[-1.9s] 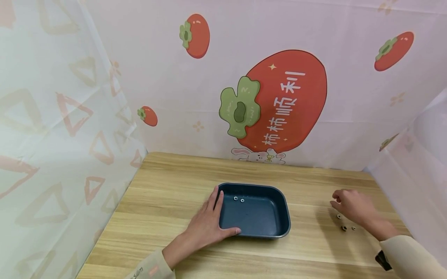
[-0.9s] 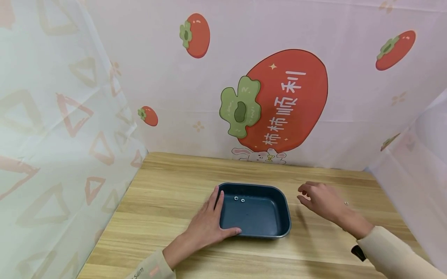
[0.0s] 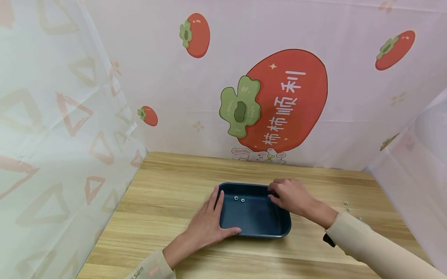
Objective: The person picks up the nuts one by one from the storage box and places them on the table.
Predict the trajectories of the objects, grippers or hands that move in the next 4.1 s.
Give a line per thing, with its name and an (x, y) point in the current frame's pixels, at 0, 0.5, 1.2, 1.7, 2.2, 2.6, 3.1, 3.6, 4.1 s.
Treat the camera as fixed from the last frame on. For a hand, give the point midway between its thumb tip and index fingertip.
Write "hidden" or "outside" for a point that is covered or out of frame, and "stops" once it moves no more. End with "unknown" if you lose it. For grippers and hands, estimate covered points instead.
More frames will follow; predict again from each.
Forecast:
right hand: (266, 195) (254, 197) (246, 202) (241, 202) (241, 202) (241, 202) (241, 203) stops

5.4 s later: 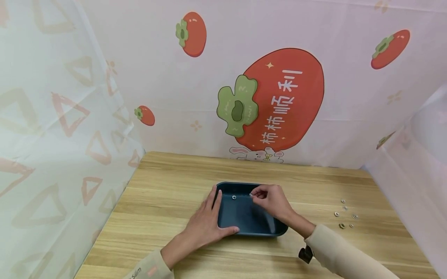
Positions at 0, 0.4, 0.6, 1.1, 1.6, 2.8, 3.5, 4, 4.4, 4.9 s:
small silver hex nut: (251, 195) (256, 192) (259, 191) (271, 188) (285, 187) (315, 189) (330, 192) hidden hidden hidden
right hand: (248, 198) (252, 196) (256, 194) (268, 192) (282, 189) (313, 191) (328, 194) (331, 197) (335, 199) (333, 203)

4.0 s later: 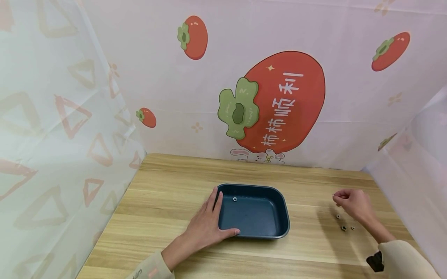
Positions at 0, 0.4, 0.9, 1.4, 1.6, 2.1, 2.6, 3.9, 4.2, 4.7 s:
right hand: (333, 199) (336, 201) (334, 206) (333, 208) (334, 209) (334, 209) (333, 199) (281, 186) (269, 188) (250, 194)

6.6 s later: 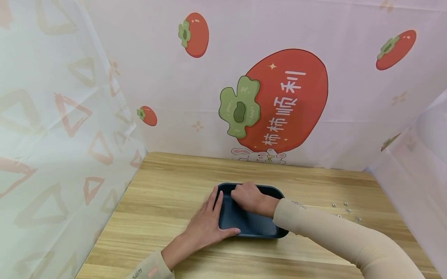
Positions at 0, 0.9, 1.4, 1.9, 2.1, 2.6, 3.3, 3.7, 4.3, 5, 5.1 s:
small silver hex nut: hidden hidden hidden hidden hidden (242, 196) (249, 193) (254, 191) (266, 190) (285, 191) (288, 192)
right hand: (233, 200) (232, 201) (233, 201) (237, 202) (236, 201) (239, 199) (246, 195) (250, 195) (263, 193) (282, 195) (286, 195)

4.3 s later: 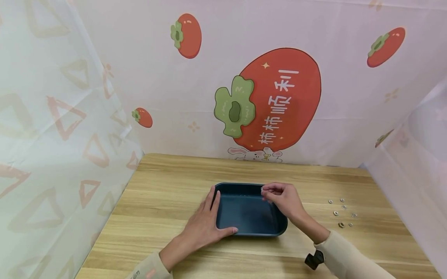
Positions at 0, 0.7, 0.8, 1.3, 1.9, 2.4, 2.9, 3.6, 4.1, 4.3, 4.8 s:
small silver hex nut: (263, 188) (282, 189) (284, 190) (296, 193) (308, 196) (317, 199) (328, 200) (336, 201) (331, 207) (328, 210) hidden
right hand: (259, 192) (279, 193) (282, 193) (293, 195) (305, 199) (313, 201) (323, 203) (334, 205) (330, 212) (327, 214) (325, 219)

